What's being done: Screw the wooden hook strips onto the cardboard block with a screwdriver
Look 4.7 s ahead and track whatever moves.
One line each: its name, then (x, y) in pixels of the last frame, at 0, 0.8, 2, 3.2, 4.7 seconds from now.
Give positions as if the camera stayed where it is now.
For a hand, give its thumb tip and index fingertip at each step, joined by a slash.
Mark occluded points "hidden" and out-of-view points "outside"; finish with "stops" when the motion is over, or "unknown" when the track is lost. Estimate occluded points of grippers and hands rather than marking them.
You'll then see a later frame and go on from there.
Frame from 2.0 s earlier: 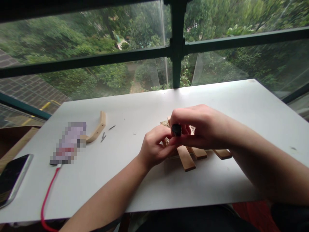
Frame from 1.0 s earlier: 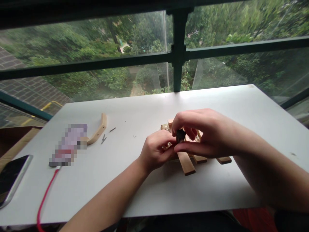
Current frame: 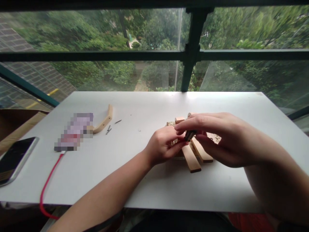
black-handled screwdriver: (190, 135) (193, 136) (194, 132) (197, 133) (194, 132)
right hand: (200, 142)/(179, 134) (197, 145)/(189, 141) (188, 143)/(188, 138) (191, 144)/(192, 137) (189, 141)/(201, 139)

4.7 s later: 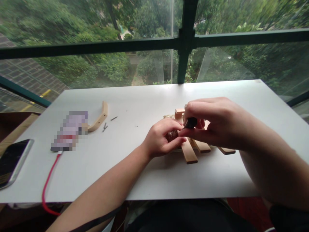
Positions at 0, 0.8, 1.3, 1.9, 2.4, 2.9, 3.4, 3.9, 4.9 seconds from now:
black-handled screwdriver: (190, 123) (190, 121) (192, 124) (192, 128) (195, 125) (192, 126) (189, 127) (190, 127) (194, 130)
left hand: (183, 138)/(184, 134) (183, 135)/(184, 136) (184, 135)/(184, 134) (176, 139)/(183, 136) (175, 135)/(183, 130) (176, 133)/(182, 132) (181, 139)/(182, 133) (185, 135)/(184, 134) (184, 135)/(183, 135)
right hand: (185, 132)/(198, 130) (191, 128)/(187, 125) (187, 134)/(188, 126) (194, 135)/(185, 133) (186, 133)/(193, 130) (197, 135)/(182, 133) (186, 137)/(186, 133) (198, 133)/(178, 129) (204, 138)/(181, 138)

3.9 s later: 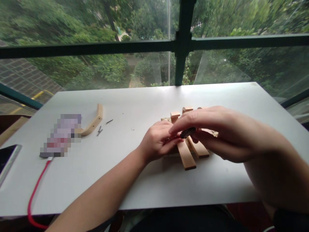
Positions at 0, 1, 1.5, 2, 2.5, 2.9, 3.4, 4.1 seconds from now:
left hand: (183, 139)/(182, 139) (182, 139)/(181, 140) (180, 144)/(179, 138) (177, 147)/(187, 136) (181, 155)/(175, 115) stops
right hand: (196, 139)/(175, 136) (202, 144)/(178, 145) (184, 147)/(185, 144) (180, 146)/(179, 142) (183, 143)/(182, 141) (182, 142)/(182, 140) (194, 141)/(175, 136) (192, 144)/(181, 144)

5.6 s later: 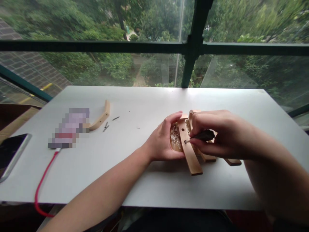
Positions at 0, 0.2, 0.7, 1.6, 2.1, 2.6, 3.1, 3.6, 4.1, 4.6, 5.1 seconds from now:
black-handled screwdriver: (203, 136) (202, 136) (198, 138) (201, 144) (199, 137) (200, 135) (200, 137) (202, 135) (198, 139) (202, 144) (200, 137)
right hand: (195, 141)/(201, 139) (194, 143)/(188, 143) (203, 146)/(190, 146) (193, 149)/(190, 151) (195, 146)/(194, 144) (200, 147)/(190, 143) (197, 145)/(199, 139) (204, 148)/(194, 143) (195, 146)/(192, 144) (196, 154)/(192, 151) (191, 143)/(197, 141)

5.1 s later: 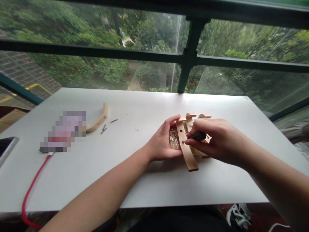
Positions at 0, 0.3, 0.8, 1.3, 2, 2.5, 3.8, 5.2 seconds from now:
black-handled screwdriver: (197, 136) (197, 134) (200, 143) (197, 136) (194, 139) (195, 132) (196, 142) (194, 132)
left hand: (184, 153)/(180, 118) (184, 154)/(180, 117) (184, 155)/(181, 118) (180, 132)/(180, 113) (184, 124)/(185, 121) (184, 124)/(185, 123) (185, 125)/(185, 124) (186, 126)/(186, 123)
right hand: (190, 142)/(194, 139) (190, 141)/(189, 136) (201, 147)/(189, 144) (189, 143)/(192, 138) (194, 145)/(190, 142) (187, 138)/(189, 136) (195, 145)/(186, 144) (187, 137)/(201, 137)

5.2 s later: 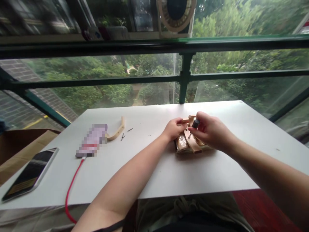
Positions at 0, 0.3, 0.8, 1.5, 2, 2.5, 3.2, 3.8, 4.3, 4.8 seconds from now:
black-handled screwdriver: (195, 124) (196, 130) (197, 127) (198, 129) hidden hidden (198, 112) (200, 110) (197, 113) (200, 110)
small metal screw: (123, 137) (123, 137) (123, 137) (123, 137) hidden hidden (186, 127) hidden hidden (186, 128)
left hand: (189, 125)/(189, 124) (188, 125)/(188, 125) (187, 125)/(187, 124) (187, 125)/(188, 123) (146, 134)/(145, 131) (123, 137)/(122, 140) (182, 129)/(185, 129) (184, 129)/(187, 129) (185, 128)/(187, 129) (185, 130)/(186, 131)
right hand: (191, 129)/(200, 127) (197, 136)/(190, 134) (191, 131)/(193, 129) (193, 133)/(194, 131) unknown

